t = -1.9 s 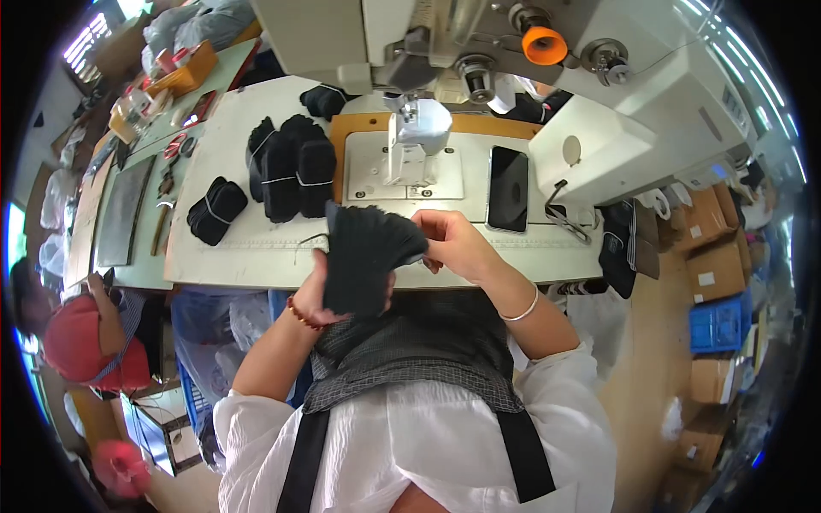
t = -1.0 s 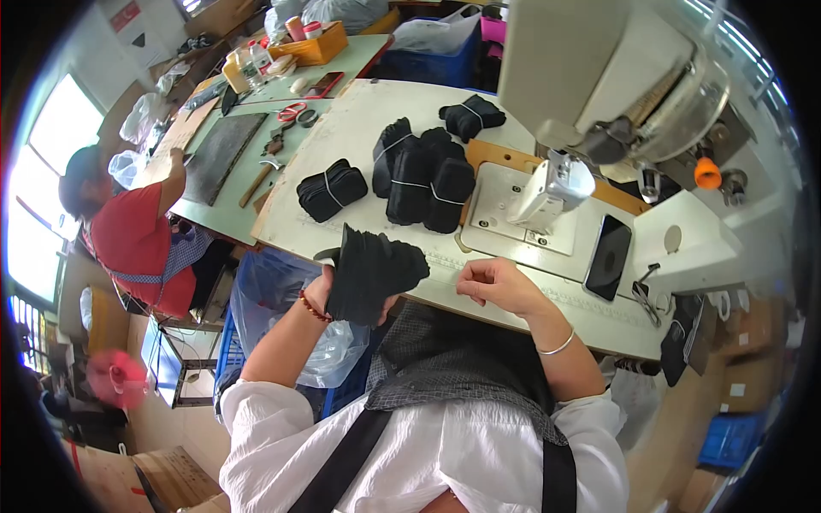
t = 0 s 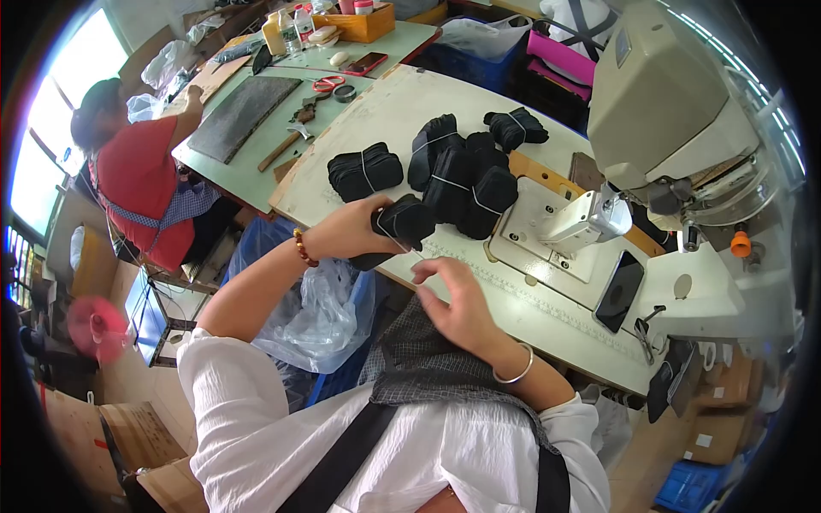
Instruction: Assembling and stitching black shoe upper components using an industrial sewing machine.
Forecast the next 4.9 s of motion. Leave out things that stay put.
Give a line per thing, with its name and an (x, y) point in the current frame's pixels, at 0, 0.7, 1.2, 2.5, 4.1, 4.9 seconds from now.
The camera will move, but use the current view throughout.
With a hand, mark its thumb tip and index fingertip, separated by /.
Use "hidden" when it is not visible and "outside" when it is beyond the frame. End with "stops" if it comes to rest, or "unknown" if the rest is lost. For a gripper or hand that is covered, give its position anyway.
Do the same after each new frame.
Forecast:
bundle of black fabric pieces: (395, 228) (388, 203) (466, 80) (425, 66) (396, 85) (396, 85)
small bundle of black fabric pieces: (516, 128) (516, 128) (516, 128) (516, 128) (431, 89) (429, 93)
white rubber band: (382, 226) (400, 197) hidden hidden hidden (401, 78)
left hand: (406, 253)/(393, 214) (380, 174)/(411, 196) (481, 95)/(458, 69) (434, 91)/(410, 64) (440, 103)/(437, 73) unknown
right hand: (416, 297)/(415, 276) (463, 304)/(459, 285) (511, 320)/(514, 306) (507, 327)/(512, 312) (510, 322)/(512, 307) (470, 243)/(461, 217)

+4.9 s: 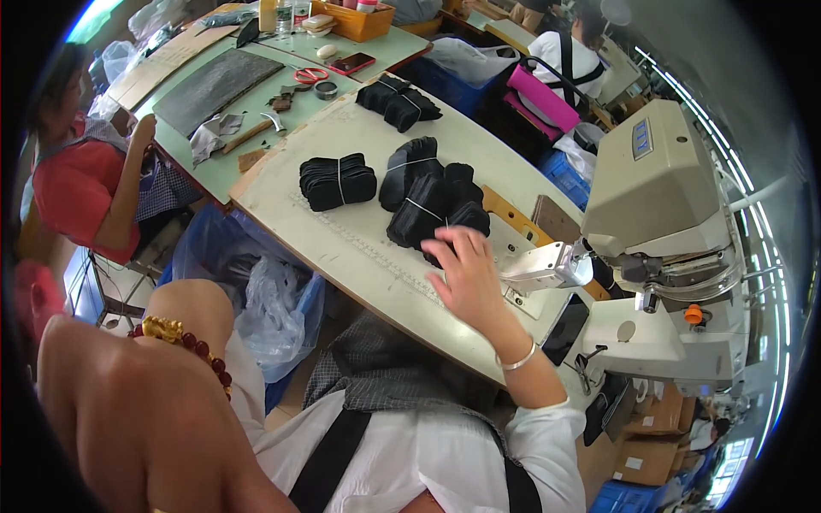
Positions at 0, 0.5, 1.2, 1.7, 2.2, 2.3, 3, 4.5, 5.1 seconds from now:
stack of black fabric pieces: (419, 210) (411, 218) (378, 223) (317, 280) (303, 296) (310, 298) (454, 312) (441, 310) (433, 307)
white rubber band: (423, 209) (417, 216) (406, 226) (322, 289) (307, 323) (323, 317) (508, 334) (515, 334) (515, 334)
right hand: (434, 273)/(430, 248) (426, 214)/(402, 198) (386, 256)/(396, 203) (326, 306)/(336, 261) (327, 336)/(331, 334) (346, 328)/(350, 329) (503, 337)/(518, 323) (427, 338)/(460, 284) (418, 334)/(465, 278)

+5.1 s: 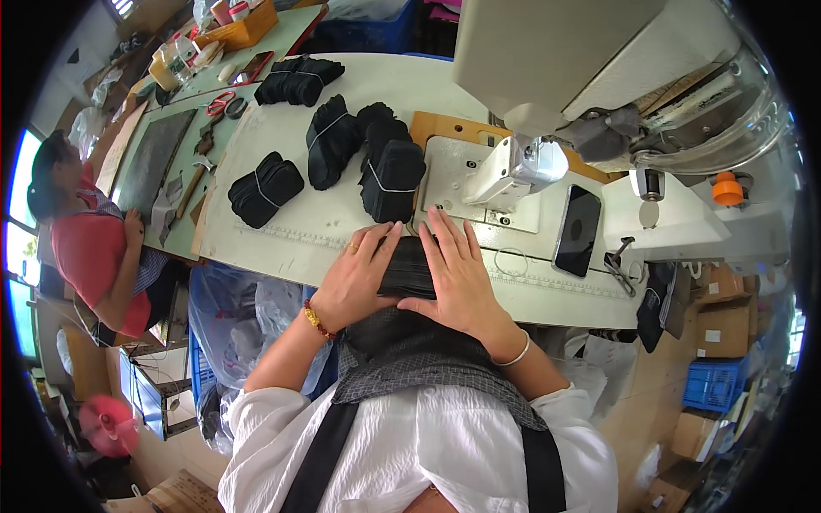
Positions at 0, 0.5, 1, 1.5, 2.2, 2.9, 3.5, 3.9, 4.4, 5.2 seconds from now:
stack of black fabric pieces: (407, 267) (411, 265) (405, 260) (415, 262) (418, 262) (408, 263) (422, 256) (315, 311) (328, 333) (343, 353)
left hand: (394, 298)/(401, 222) (392, 297)/(406, 229) (396, 299)/(403, 220) (422, 306)/(428, 220) (407, 294)/(418, 221) (406, 291)/(413, 231) (423, 288)/(407, 229) (288, 326)/(332, 291) (322, 357)/(327, 315) (332, 358)/(350, 331)
right hand: (402, 301)/(425, 223) (417, 293)/(422, 225) (415, 292)/(419, 223) (415, 292)/(422, 232) (427, 252)/(442, 205) (416, 250)/(422, 227) (442, 238)/(437, 211) (334, 353)/(330, 291) (342, 366)/(344, 313) (357, 351)/(356, 328)

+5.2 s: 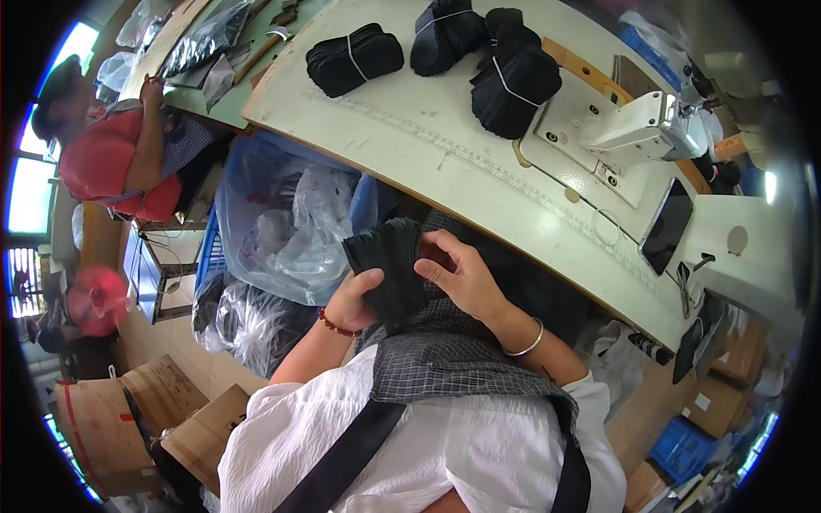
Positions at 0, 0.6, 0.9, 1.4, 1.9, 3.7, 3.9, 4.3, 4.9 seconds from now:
stack of black fabric pieces: (389, 268) (407, 287) (406, 285) (399, 278) (401, 282) (415, 285) (416, 284) stops
left hand: (376, 270)/(402, 246) (389, 294)/(427, 268) (384, 296)/(431, 269) (370, 279)/(425, 262) (365, 280)/(424, 274) (389, 289)/(434, 261) (392, 289)/(435, 262) (396, 297)/(433, 264) (399, 298)/(437, 263)
right hand: (410, 270)/(413, 243) (428, 281)/(429, 257) (430, 282)/(430, 257) (418, 273)/(424, 251) (425, 270)/(431, 261) (433, 269)/(442, 257) (436, 268)/(443, 258) (434, 270)/(448, 262) (434, 274)/(445, 260)

